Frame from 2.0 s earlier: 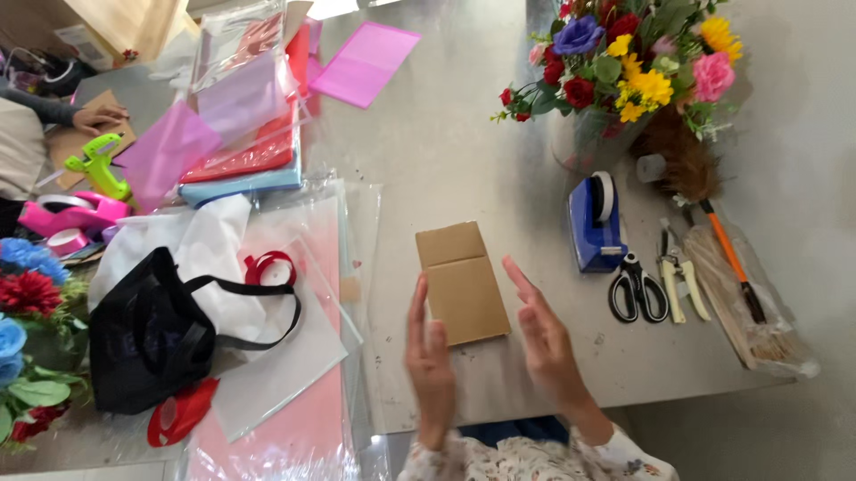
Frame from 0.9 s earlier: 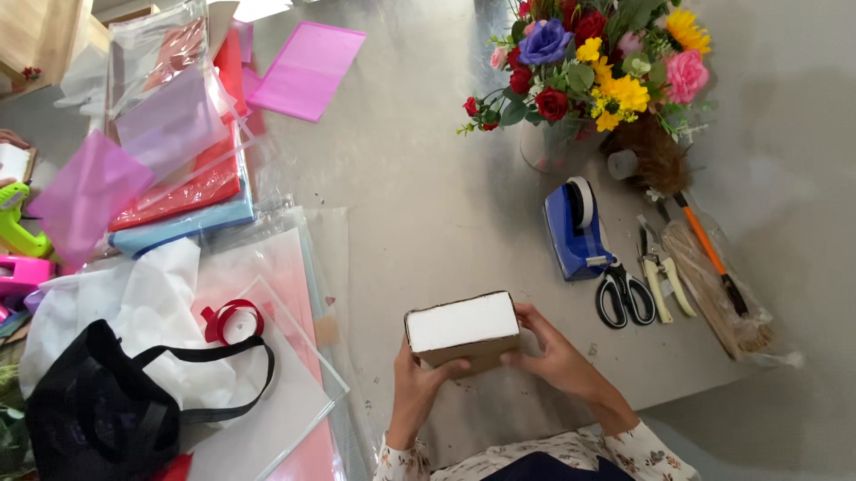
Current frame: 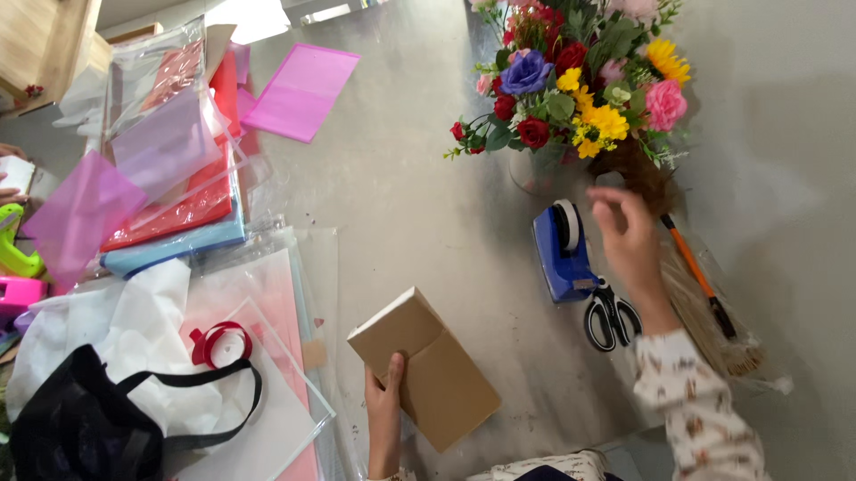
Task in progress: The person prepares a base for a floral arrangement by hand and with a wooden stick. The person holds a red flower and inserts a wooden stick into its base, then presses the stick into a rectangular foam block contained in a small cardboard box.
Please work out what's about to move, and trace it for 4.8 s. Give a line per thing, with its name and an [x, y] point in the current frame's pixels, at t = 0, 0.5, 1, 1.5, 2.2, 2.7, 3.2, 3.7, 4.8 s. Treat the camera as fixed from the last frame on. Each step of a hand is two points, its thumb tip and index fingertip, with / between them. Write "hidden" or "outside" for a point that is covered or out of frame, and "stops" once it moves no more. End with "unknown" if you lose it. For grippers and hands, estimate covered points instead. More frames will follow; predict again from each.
cardboard box with foam block: [425, 370] [421, 365] [420, 365] [421, 363] [435, 363] [440, 357] [447, 353] stops
vase of mixed artificial flowers: [575, 91] [574, 68] [553, 102] [575, 96] [562, 102] stops
dark red gerbera flower head: hidden [541, 25] [541, 97] [576, 83] [576, 60] [576, 60] [576, 60] [579, 65] [503, 206]
left hand: [396, 355]/[386, 337] [389, 350]/[392, 347] [388, 347]/[390, 345] [391, 344]/[393, 345] [407, 343]/[379, 335] [418, 332]/[381, 308] [429, 259]/[421, 234] [510, 197]/[520, 157] [464, 241]/[469, 212]
right hand: [598, 207]/[592, 193] [550, 155]/[564, 143] [584, 156]/[590, 131] [692, 127]/[683, 93] [539, 131]/[539, 117] [499, 156]/[540, 95] [539, 176]/[533, 147] [577, 121]/[557, 105] [522, 251]/[515, 255]

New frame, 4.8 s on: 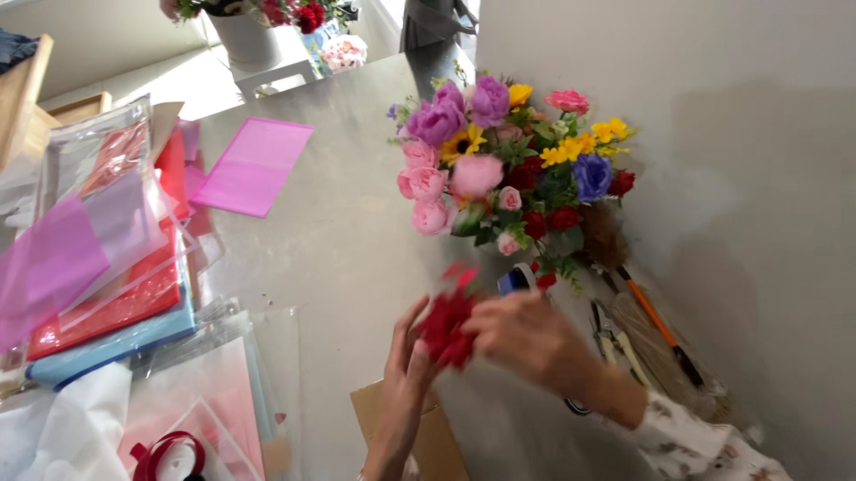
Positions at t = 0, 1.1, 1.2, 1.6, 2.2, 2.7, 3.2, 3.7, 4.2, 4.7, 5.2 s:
dark red gerbera flower head: [449, 329] [424, 409] [415, 413] [399, 421] [385, 426] [386, 428] [376, 452] [452, 475] [485, 480] [428, 451] [434, 451]
dark red gerbera flower head: hidden hidden hidden hidden [509, 130] [540, 86] hidden hidden hidden [522, 146] [522, 146]
small pink-red flower sprig: [460, 277] [431, 340] [463, 275] [547, 114] hidden hidden hidden hidden hidden hidden hidden
left hand: [420, 340]/[426, 298] [418, 407]/[404, 376] [408, 411]/[391, 380] [391, 420]/[362, 390] [382, 427]/[354, 399] [380, 429]/[352, 400] [385, 428]/[378, 415] [429, 464]/[421, 437] [447, 477]/[441, 477] [398, 450]/[390, 452] [402, 450]/[396, 450]
right hand: [480, 345]/[474, 347] [437, 362]/[433, 362] [464, 300]/[460, 299] [535, 130]/[549, 115] [507, 131]/[503, 132] [545, 86]/[543, 84] unknown

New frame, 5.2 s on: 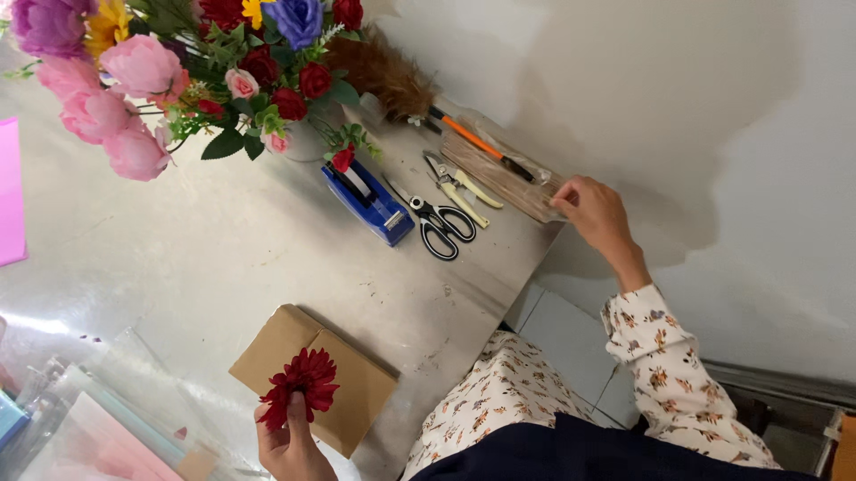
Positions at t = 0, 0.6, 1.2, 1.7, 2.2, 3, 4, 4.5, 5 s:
dark red gerbera flower head: [300, 386] [299, 385] [343, 367] [280, 382] [269, 394] [279, 403] [276, 402] stops
thin wooden stick: [551, 200] [544, 188] [485, 217] [315, 370] [301, 398] [594, 205] hidden hidden hidden
left hand: [294, 397]/[289, 400] [295, 391]/[285, 381] [336, 363]/[346, 342] [271, 385]/[267, 363] [261, 399]/[248, 382] [280, 406]/[273, 392] [278, 405]/[270, 395] [271, 408]/[264, 398] [270, 407]/[263, 397]
right hand: [553, 200]/[558, 207] [565, 192]/[569, 199] [583, 210]/[579, 210] [386, 354]/[375, 330] [365, 380]/[350, 392] [644, 218]/[644, 213] [544, 213]/[547, 207] [559, 202]/[559, 205] [538, 213]/[546, 208]

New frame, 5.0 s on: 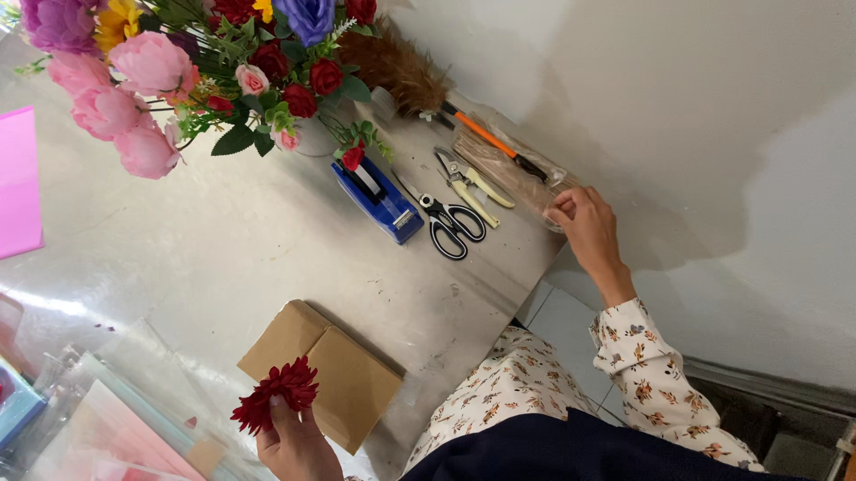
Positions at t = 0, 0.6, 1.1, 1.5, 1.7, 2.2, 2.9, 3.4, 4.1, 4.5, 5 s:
dark red gerbera flower head: [276, 394] [275, 391] [273, 391] [272, 391] [273, 389] [279, 387] [333, 402] [332, 407] [298, 421] [299, 426] [301, 437]
thin wooden stick: hidden hidden hidden hidden hidden [544, 183] [391, 295] [343, 371] [352, 380] [357, 385] [363, 387]
left hand: [276, 399]/[269, 388] [275, 394]/[268, 382] [272, 395]/[265, 381] [272, 394]/[263, 384] [274, 391]/[265, 381] [279, 393]/[276, 382] [321, 391]/[331, 369] [321, 402]/[320, 382] [320, 400]/[312, 399] [320, 407]/[315, 401] [316, 425]/[320, 406]
right hand: [549, 211]/[557, 206] [588, 194]/[585, 202] [562, 202]/[558, 207] [562, 204]/[564, 210] [567, 200]/[571, 203] [570, 195]/[573, 195] [458, 289]/[456, 289] [351, 381]/[337, 369] [320, 408]/[284, 424] [320, 410]/[289, 427] [309, 416]/[271, 443]

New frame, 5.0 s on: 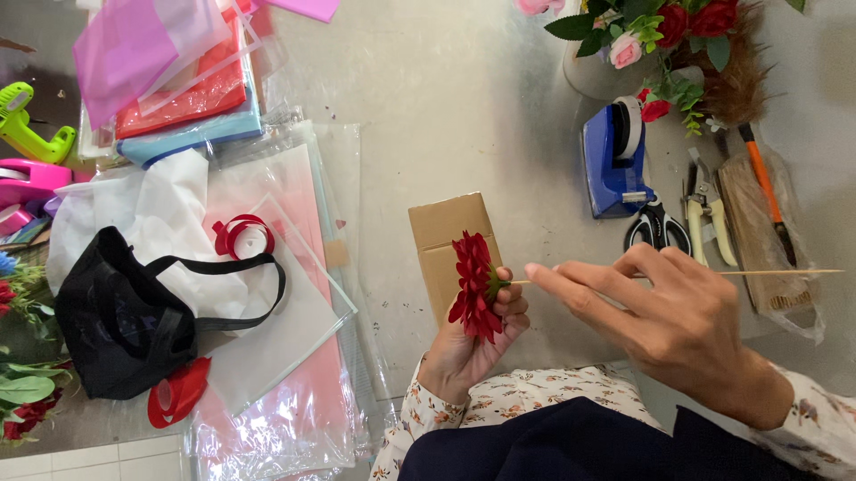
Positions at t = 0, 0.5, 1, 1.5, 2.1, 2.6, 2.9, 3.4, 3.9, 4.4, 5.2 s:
dark red gerbera flower head: [476, 286] [477, 300] [478, 299] [464, 296] [482, 306] [491, 314] [490, 315] [492, 322] [492, 320] [489, 323] [478, 287]
thin wooden stick: [669, 277] [666, 288] [685, 290] [666, 289] [640, 293] [665, 292] [660, 290] [685, 288] [723, 289] [710, 304] [695, 274]
left hand: [496, 287]/[506, 277] [486, 280]/[502, 285] [496, 289]/[504, 290] [476, 280]/[490, 281] [504, 286]/[510, 295] [511, 294]/[519, 301] [510, 296]/[518, 302] [521, 322]/[519, 306] [509, 309]/[518, 306] [513, 312]/[512, 309] [481, 270]/[503, 275]
right hand: [579, 267]/[533, 263] [556, 291]/[531, 279] [564, 288]/[540, 282] [557, 293]/[535, 278] [560, 299]/[542, 295] [562, 302]/[550, 301] [564, 304]/[550, 302] [567, 296]/[549, 302] [563, 299]/[553, 296] [575, 290]/[561, 304] [562, 290]/[555, 263]

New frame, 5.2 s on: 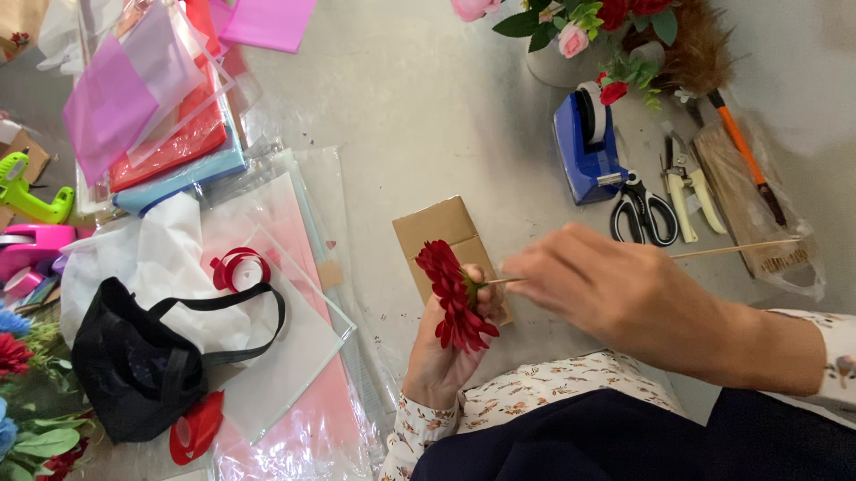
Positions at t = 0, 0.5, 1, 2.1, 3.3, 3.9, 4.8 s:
dark red gerbera flower head: [455, 295] [463, 300] [463, 303] [475, 274] [465, 342] [523, 332] [562, 352]
thin wooden stick: [645, 259] [661, 267] [677, 276] hidden [539, 295] [522, 291] [572, 306]
left hand: [455, 278]/[479, 279] [463, 286]/[485, 284] [462, 294]/[473, 279] [490, 268]/[493, 267] [465, 312]/[474, 318] [527, 299]/[519, 287] [550, 301]/[550, 319]
right hand: [522, 291]/[512, 264] [540, 289]/[521, 285] [548, 308]/[514, 287] [654, 279]/[624, 253] [542, 301]/[530, 295] [534, 296]/[525, 287] [588, 304]/[573, 306]

